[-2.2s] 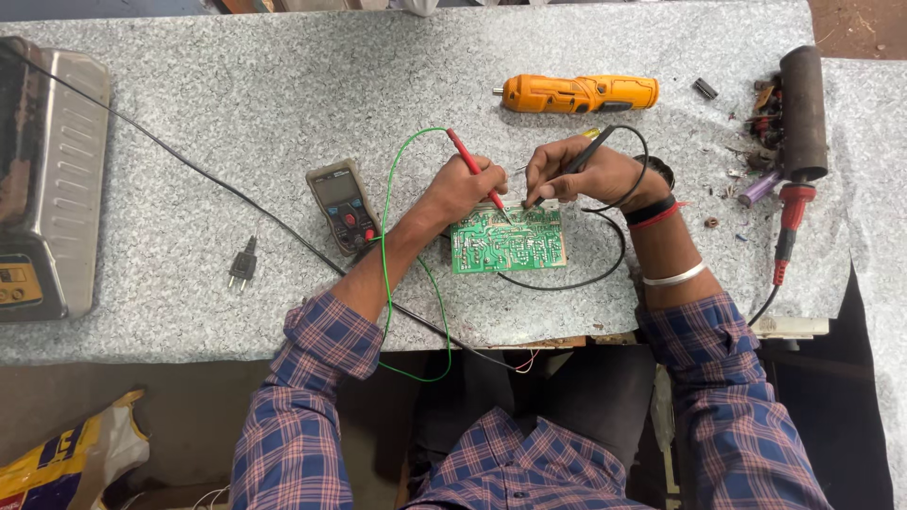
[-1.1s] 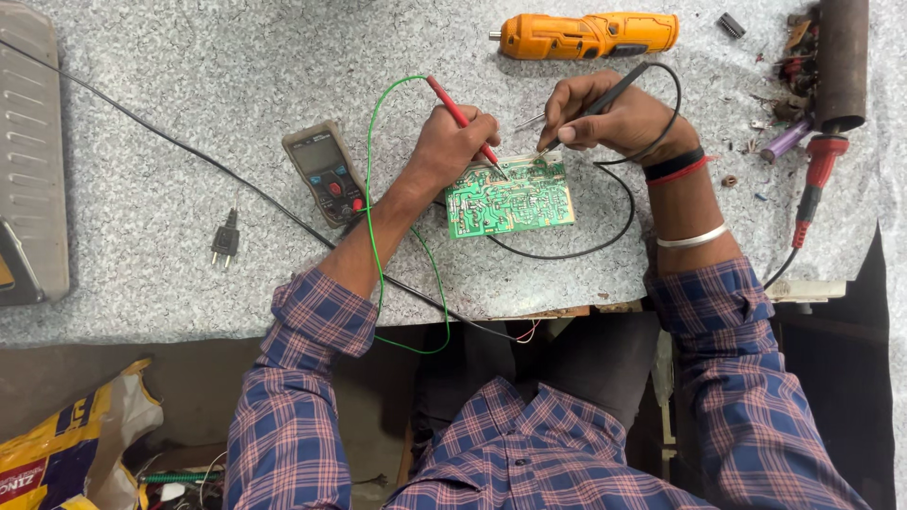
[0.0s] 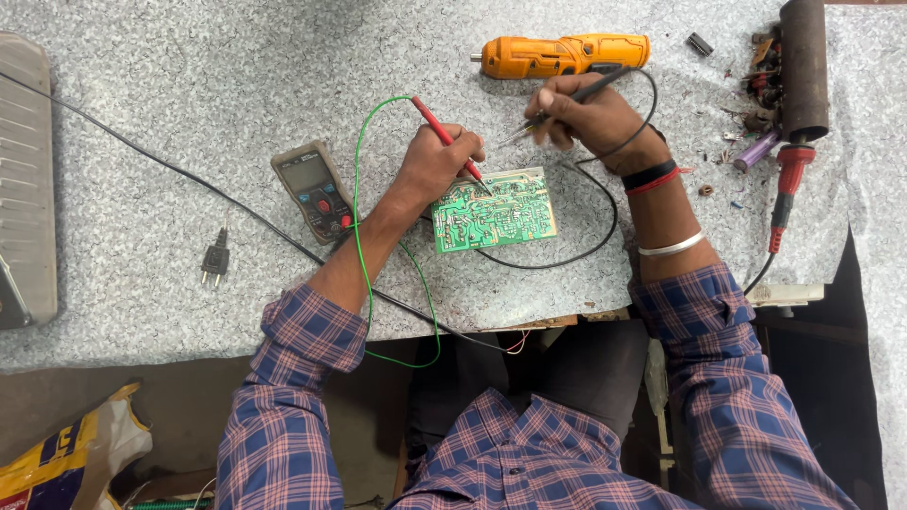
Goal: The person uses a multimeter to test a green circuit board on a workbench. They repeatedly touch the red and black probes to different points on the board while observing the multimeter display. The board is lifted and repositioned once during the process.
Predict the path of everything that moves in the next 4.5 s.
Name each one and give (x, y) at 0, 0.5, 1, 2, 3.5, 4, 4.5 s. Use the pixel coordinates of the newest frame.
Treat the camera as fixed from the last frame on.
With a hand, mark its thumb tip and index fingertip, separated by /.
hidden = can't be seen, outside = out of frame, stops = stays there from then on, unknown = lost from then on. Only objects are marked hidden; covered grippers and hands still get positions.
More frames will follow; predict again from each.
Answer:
black multimeter probe: (581, 95) (551, 130) (560, 133) (558, 140) (547, 157) stops
right hand: (540, 96)/(529, 116) (522, 168)/(506, 149) (520, 172)/(512, 157) (522, 173)/(508, 155) (513, 193)/(501, 171) stops

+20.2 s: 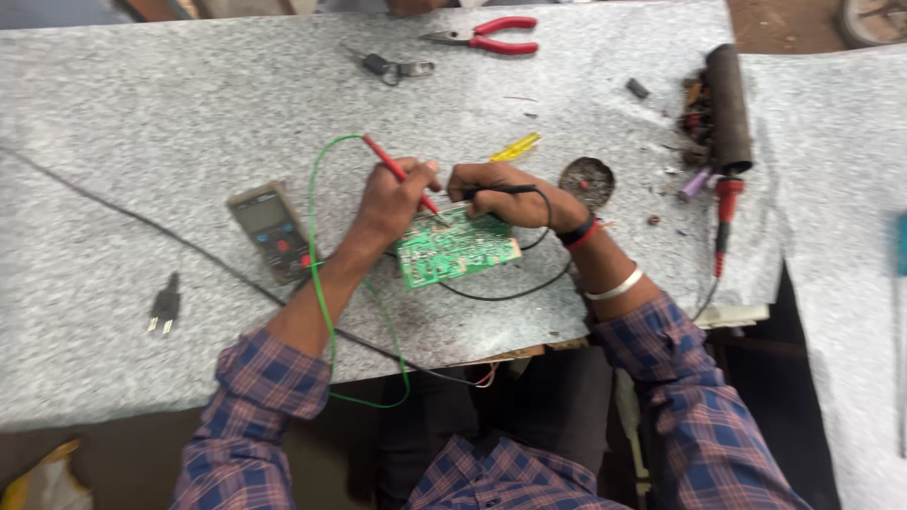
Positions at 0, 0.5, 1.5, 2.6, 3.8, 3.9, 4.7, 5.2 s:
red multimeter probe: (401, 176) (402, 176) (386, 172) (408, 196) stops
left hand: (432, 165)/(435, 189) (434, 165)/(437, 190) (436, 160)/(428, 148) (455, 189)/(451, 180) stops
right hand: (476, 211)/(463, 202) (458, 199)/(460, 190) (458, 178)/(466, 169) (474, 184)/(467, 176) (464, 194)/(472, 179) (466, 193)/(472, 178) (471, 190)/(474, 179) (478, 192)/(471, 178)

